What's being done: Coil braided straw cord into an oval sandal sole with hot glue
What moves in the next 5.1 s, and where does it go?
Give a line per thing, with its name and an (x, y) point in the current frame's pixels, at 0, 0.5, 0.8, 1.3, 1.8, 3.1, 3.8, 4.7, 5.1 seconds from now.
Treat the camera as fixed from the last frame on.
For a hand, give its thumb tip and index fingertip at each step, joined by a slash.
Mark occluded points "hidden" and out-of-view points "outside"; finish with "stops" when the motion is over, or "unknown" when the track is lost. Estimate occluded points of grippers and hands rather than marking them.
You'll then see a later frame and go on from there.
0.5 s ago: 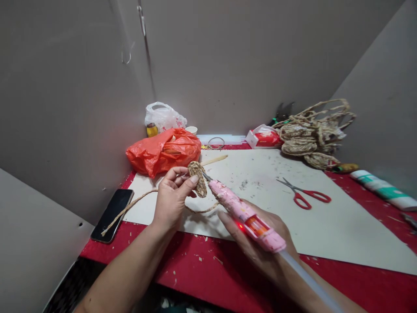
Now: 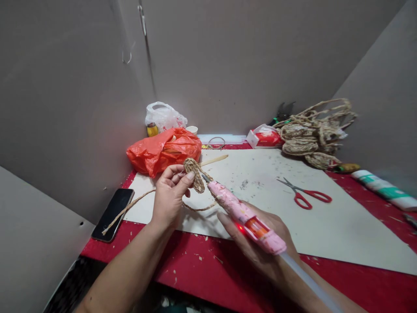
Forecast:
pink hot glue gun: (245, 217) (244, 218) (244, 219) (243, 221) (243, 223) (244, 230) (267, 218) (248, 235) (248, 235)
coiled straw sole with trailing braided cord: (195, 175) (194, 175) (192, 173) (190, 171) (186, 170) (183, 171) (175, 171) (204, 190) (206, 189)
left hand: (194, 173)/(185, 170) (192, 172)/(185, 170) (191, 172)/(184, 170) (189, 170)/(180, 169) (185, 167)/(177, 167) (182, 168)/(175, 169) (174, 170)/(169, 168) (203, 190)/(193, 183) (204, 189)/(196, 182)
right hand: (221, 216)/(215, 207) (221, 216)/(217, 215) (220, 217)/(215, 213) (221, 218)/(211, 209) (220, 219)/(213, 218) (218, 239)/(211, 224) (268, 224)/(275, 226) (211, 183)/(217, 186) (208, 182)/(215, 188)

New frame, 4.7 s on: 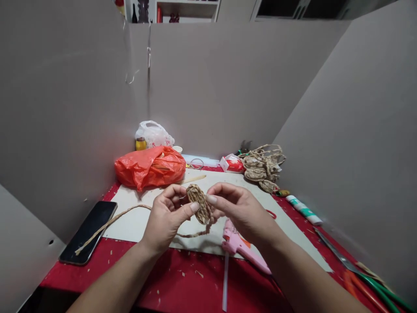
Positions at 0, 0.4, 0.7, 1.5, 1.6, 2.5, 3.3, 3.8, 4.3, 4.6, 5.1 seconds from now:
coiled straw sole with trailing braided cord: (199, 204) (199, 204) (199, 204) (199, 208) (199, 206) (200, 204) (203, 212) (199, 212) (202, 209) (202, 212) (194, 209)
left hand: (198, 204)/(189, 198) (198, 203)/(190, 197) (198, 203)/(191, 197) (199, 204)/(195, 203) (197, 201)/(195, 200) (198, 203)/(192, 193) (193, 197)/(198, 202) (165, 182)/(168, 193) (192, 194)/(190, 197) (196, 200)/(192, 195) (195, 206)/(190, 194)
right hand: (205, 198)/(208, 202) (201, 198)/(204, 203) (204, 197)/(207, 198) (208, 209)/(199, 205) (211, 208)/(200, 202) (204, 216)/(207, 206) (210, 223)/(210, 211) (210, 219)/(209, 211) (210, 220)/(211, 214) (209, 222)/(208, 215) (206, 219)/(198, 201)

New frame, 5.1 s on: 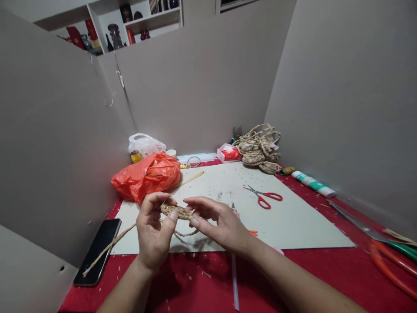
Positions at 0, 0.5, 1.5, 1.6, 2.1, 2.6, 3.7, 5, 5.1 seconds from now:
coiled straw sole with trailing braided cord: (177, 212) (182, 212) (182, 202) (183, 201) (187, 193) (185, 214) (175, 203) (85, 147) (88, 149)
left hand: (174, 210)/(169, 199) (173, 211)/(168, 195) (185, 207)/(184, 199) (185, 205)/(183, 195) (172, 198)/(170, 184) (185, 223)/(194, 199) (180, 203)/(180, 194) (78, 136)/(68, 134) (80, 139)/(71, 136)
right hand: (192, 219)/(184, 203) (192, 226)/(186, 214) (189, 222)/(187, 203) (190, 219)/(188, 202) (193, 213)/(191, 199) (190, 220)/(192, 227) (189, 209)/(185, 216) (213, 180)/(206, 172) (219, 176)/(217, 169)

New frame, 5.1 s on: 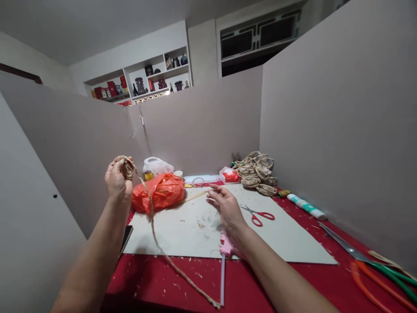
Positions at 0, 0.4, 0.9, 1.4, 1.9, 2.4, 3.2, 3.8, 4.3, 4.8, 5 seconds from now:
coiled straw sole with trailing braided cord: (127, 168) (157, 191) (173, 209) (176, 218) (182, 217) (182, 219) (179, 219) (180, 215) (183, 211) (186, 208) (185, 208)
left hand: (124, 162)/(120, 161) (157, 184)/(154, 180) (174, 202)/(171, 199) (179, 210)/(177, 207) (184, 214)/(183, 209) (184, 214)/(181, 210) (179, 212)/(176, 208) (174, 209)/(175, 205) (175, 207)/(179, 209) (175, 206)/(172, 220) (179, 209)/(178, 212)
right hand: (209, 191)/(210, 186) (206, 197)/(206, 191) (211, 196)/(212, 194) (190, 209)/(192, 198) (188, 218)/(186, 213) (189, 219)/(184, 214) (187, 227)/(179, 211) (184, 220)/(182, 212) (186, 215)/(186, 210) (189, 212)/(189, 207) (188, 212)/(189, 207)

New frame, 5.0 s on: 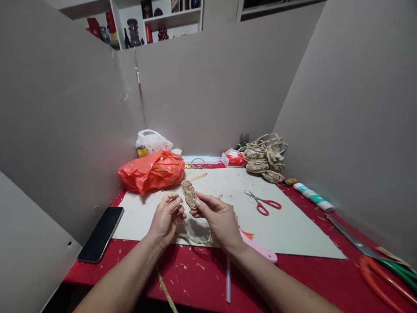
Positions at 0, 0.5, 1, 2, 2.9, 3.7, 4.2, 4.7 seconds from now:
pink hot glue gun: (248, 239) (248, 239) (248, 239) (248, 239) (235, 192) (224, 221) stops
coiled straw sole with trailing braided cord: (190, 194) (183, 201) (180, 198) (172, 200) (174, 205) (181, 205) (184, 207) (185, 206)
left hand: (181, 196)/(178, 198) (185, 197)/(185, 196) (180, 193)/(179, 191) (177, 193)/(175, 189) (176, 193)/(177, 192) (182, 196)/(181, 193) (185, 198)/(184, 195) (186, 198)/(185, 195)
right hand: (195, 200)/(193, 193) (189, 207)/(186, 199) (191, 206)/(185, 196) (251, 246)/(244, 229) (219, 199)/(219, 211) (212, 221)/(205, 216) stops

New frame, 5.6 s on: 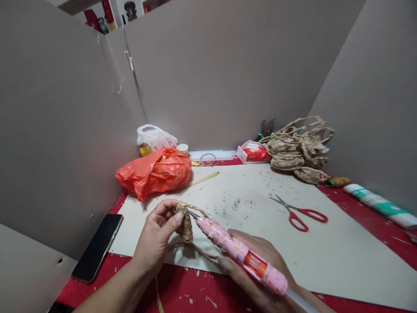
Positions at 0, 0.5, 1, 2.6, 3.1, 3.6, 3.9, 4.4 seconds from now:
pink hot glue gun: (239, 253) (240, 254) (239, 254) (240, 265) (239, 263) (241, 267) (240, 267) (231, 276)
coiled straw sole with trailing braided cord: (185, 223) (185, 221) (183, 221) (178, 218) (176, 214) (173, 213) (172, 211) (166, 208)
left hand: (183, 214)/(182, 208) (181, 212)/(179, 206) (179, 210)/(177, 203) (172, 206)/(171, 200) (169, 204)/(169, 199) (166, 202)/(166, 196) (166, 204)/(164, 195) (161, 200)/(159, 193)
right hand: (220, 253)/(217, 256) (220, 254)/(213, 250) (222, 255)/(210, 243) (220, 263)/(210, 252) (219, 263)/(207, 253) (215, 271)/(210, 263) (218, 271)/(217, 270) (216, 267)/(232, 282)

